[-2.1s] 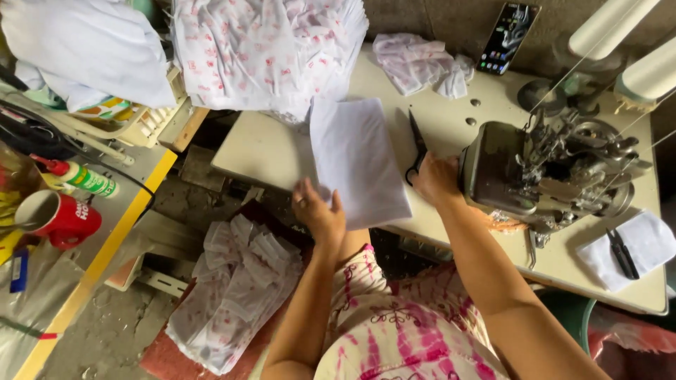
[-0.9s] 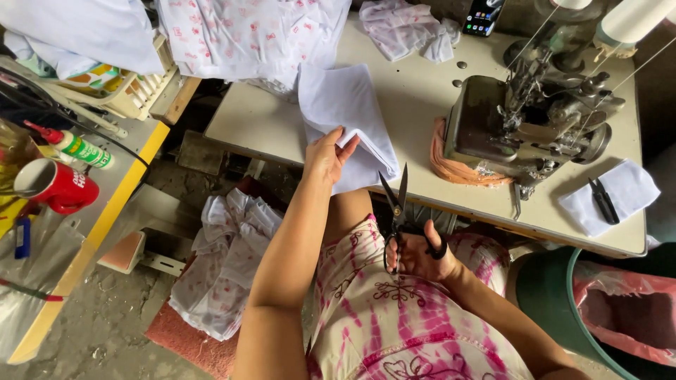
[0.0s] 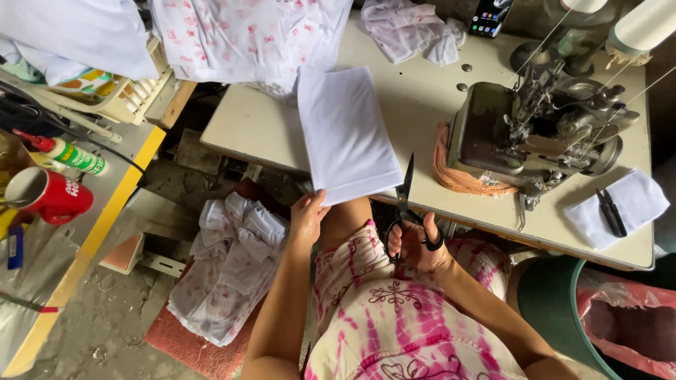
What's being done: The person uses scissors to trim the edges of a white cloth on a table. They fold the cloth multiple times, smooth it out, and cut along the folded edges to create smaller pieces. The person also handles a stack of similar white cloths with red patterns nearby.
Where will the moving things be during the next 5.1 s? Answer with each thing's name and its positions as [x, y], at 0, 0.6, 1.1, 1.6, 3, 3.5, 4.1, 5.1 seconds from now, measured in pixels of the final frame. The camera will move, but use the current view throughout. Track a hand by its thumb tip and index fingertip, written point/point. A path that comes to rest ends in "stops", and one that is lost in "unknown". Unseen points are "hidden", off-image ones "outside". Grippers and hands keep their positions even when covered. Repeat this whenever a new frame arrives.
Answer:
black scissors: [404, 208] [407, 218] [406, 207] [407, 196] [411, 201] [408, 188] [399, 184] [401, 186]
layered white cloth: [346, 134] [345, 142] [343, 144] [351, 153] [364, 184] [364, 188] [360, 193] [356, 191]
left hand: [326, 187]/[324, 194] [380, 218]/[359, 176] [377, 190]/[380, 166] [383, 205]/[386, 179] [370, 156]/[361, 132] [382, 137]/[369, 119] [379, 154]/[366, 133] [381, 177]/[370, 151]
right hand: [434, 211]/[398, 234] [431, 228]/[407, 251] [418, 217]/[407, 240] [426, 207]/[405, 231] [437, 217]/[405, 238] [437, 196]/[405, 221] [428, 195]/[395, 219] [429, 197]/[398, 223]

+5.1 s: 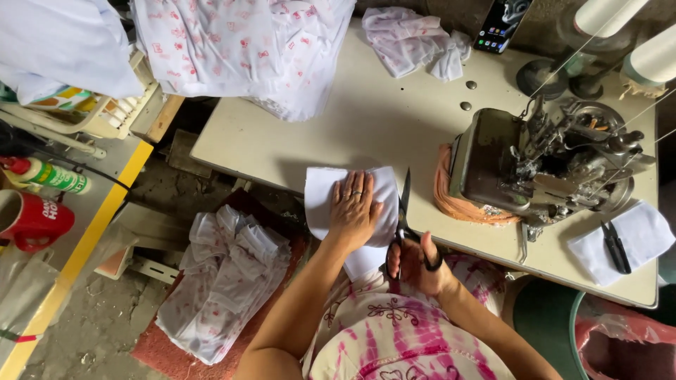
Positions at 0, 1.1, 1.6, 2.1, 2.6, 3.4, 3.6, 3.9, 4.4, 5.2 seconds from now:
black scissors: [402, 222] [407, 156] [401, 105] stops
layered white cloth: [354, 216] [359, 219] [350, 163] [333, 161] [337, 162] [340, 186] [335, 172] [339, 170] [338, 168] [339, 184]
left hand: [381, 205]/[370, 176] [374, 198]/[353, 158] [360, 112]/[351, 97] [317, 206]/[293, 199] [327, 223]/[318, 224] [312, 258]/[317, 254] [312, 234]/[312, 226] [301, 149]/[296, 152] [296, 149]/[295, 152] [372, 271]/[372, 244]
right hand: [431, 230]/[398, 255] [383, 180]/[401, 188] [406, 127]/[412, 127] [343, 228]/[351, 183] [344, 237]/[349, 188] [422, 244]/[385, 238] [401, 218]/[386, 206] [356, 138]/[365, 141] [361, 137]/[368, 137] [395, 256]/[385, 248]

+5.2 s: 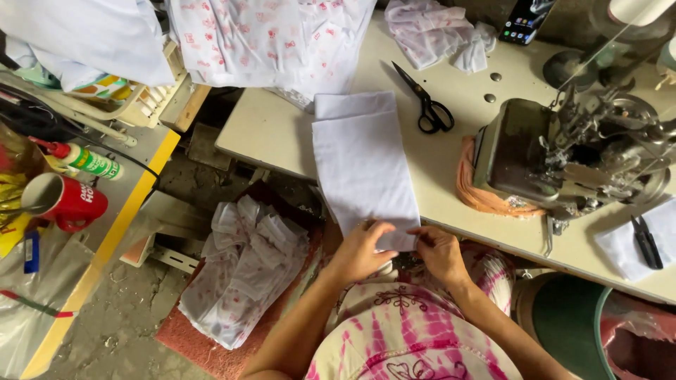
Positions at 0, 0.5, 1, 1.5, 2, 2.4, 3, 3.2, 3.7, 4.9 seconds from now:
left hand: [394, 257]/[394, 231] [392, 233]/[392, 228] [397, 232]/[394, 228] [395, 225]/[394, 223] [397, 225]/[397, 224] [397, 226]/[397, 225] [398, 226]/[398, 223] [395, 225]/[397, 226] [403, 230]/[400, 224] [397, 225]/[396, 223]
right hand: [416, 243]/[407, 235] [409, 232]/[417, 215] [403, 233]/[422, 212] [403, 226]/[423, 206] stops

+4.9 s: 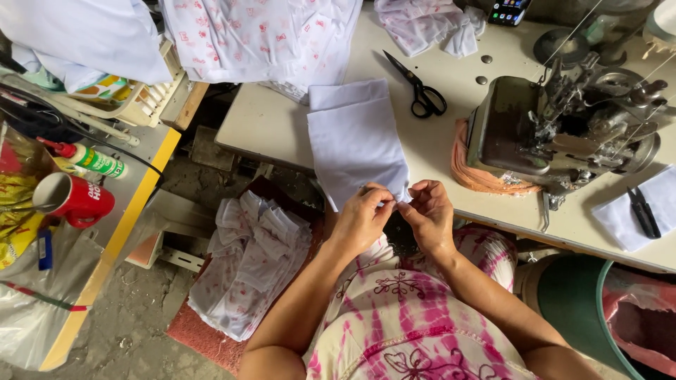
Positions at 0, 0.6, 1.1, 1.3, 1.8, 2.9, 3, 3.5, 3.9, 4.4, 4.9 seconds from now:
left hand: [390, 202]/[390, 200] [393, 202]/[389, 194] [394, 197]/[390, 192] [385, 190]/[385, 188] [384, 188]/[383, 186] [374, 205]/[376, 205] [379, 208]/[379, 207] [381, 208]/[381, 206] [373, 197]/[374, 197] [352, 185]/[344, 186] [351, 191]/[352, 201]
right hand: [401, 204]/[417, 188] [401, 202]/[419, 189] [402, 200]/[421, 190] [408, 198]/[427, 189] [423, 233]/[430, 224] [398, 225]/[402, 226] [389, 221]/[393, 220] [389, 209]/[392, 209] [405, 220]/[405, 217] [415, 215]/[416, 215] [406, 216]/[421, 212]

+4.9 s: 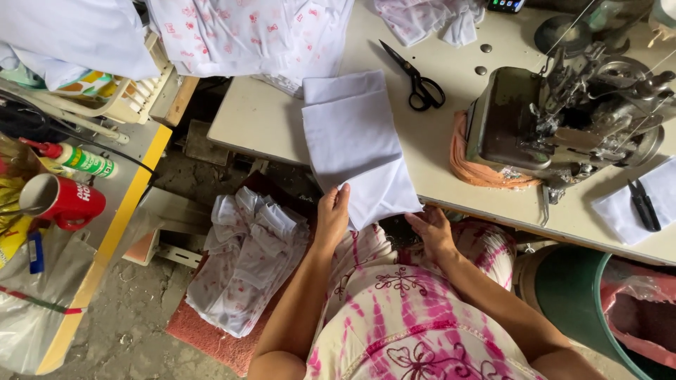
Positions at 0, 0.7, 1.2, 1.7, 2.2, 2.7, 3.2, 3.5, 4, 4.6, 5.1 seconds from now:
layered white cloth: [355, 150] [370, 179] [356, 154] [345, 131] [324, 88] stops
white cloth piece: hidden [341, 155] [324, 47] [385, 153] [383, 130] [362, 166] [362, 163] [360, 162] [363, 162] [358, 157] [356, 159]
left hand: [349, 187]/[350, 197] [307, 135]/[305, 128] [327, 9]/[327, 9] [315, 142]/[305, 104] [311, 183]/[306, 182] [322, 161]/[319, 163] [318, 150]/[314, 153] [318, 149]/[313, 152] [334, 151]/[321, 123] [322, 164]/[319, 142] [334, 195]/[334, 185]
right hand: [405, 212]/[420, 206] [411, 211]/[413, 217] [410, 208]/[418, 205] [386, 54]/[397, 64] [462, 151]/[451, 137] [402, 135]/[407, 137] [389, 123]/[393, 124] [390, 124]/[393, 124] [379, 125]/[376, 108] [392, 126]/[388, 123] [406, 175]/[397, 172]

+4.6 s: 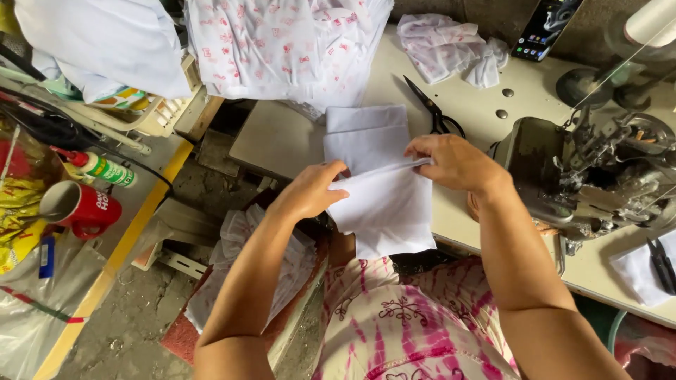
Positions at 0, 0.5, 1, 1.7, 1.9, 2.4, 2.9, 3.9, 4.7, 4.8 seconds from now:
white cloth piece: [380, 193] [375, 193] [375, 179] [378, 187] [376, 180] [377, 179] [376, 178] [276, 153] [281, 180] [281, 180]
left hand: [344, 197]/[342, 174] [351, 227]/[352, 217] [345, 178]/[336, 181] [347, 200]/[338, 209] [342, 184]/[335, 191] [343, 179]/[335, 184] [375, 192]/[367, 168] [285, 156]/[255, 138] [338, 187]/[337, 168] [331, 162]/[335, 136]
right hand: [417, 167]/[413, 163] [426, 214]/[417, 211] [407, 164]/[413, 168] [412, 196]/[412, 183] [415, 173]/[420, 179] [408, 172]/[416, 175] [386, 187]/[388, 153] [399, 137]/[402, 123] [431, 157]/[425, 158] [439, 130]/[438, 133]

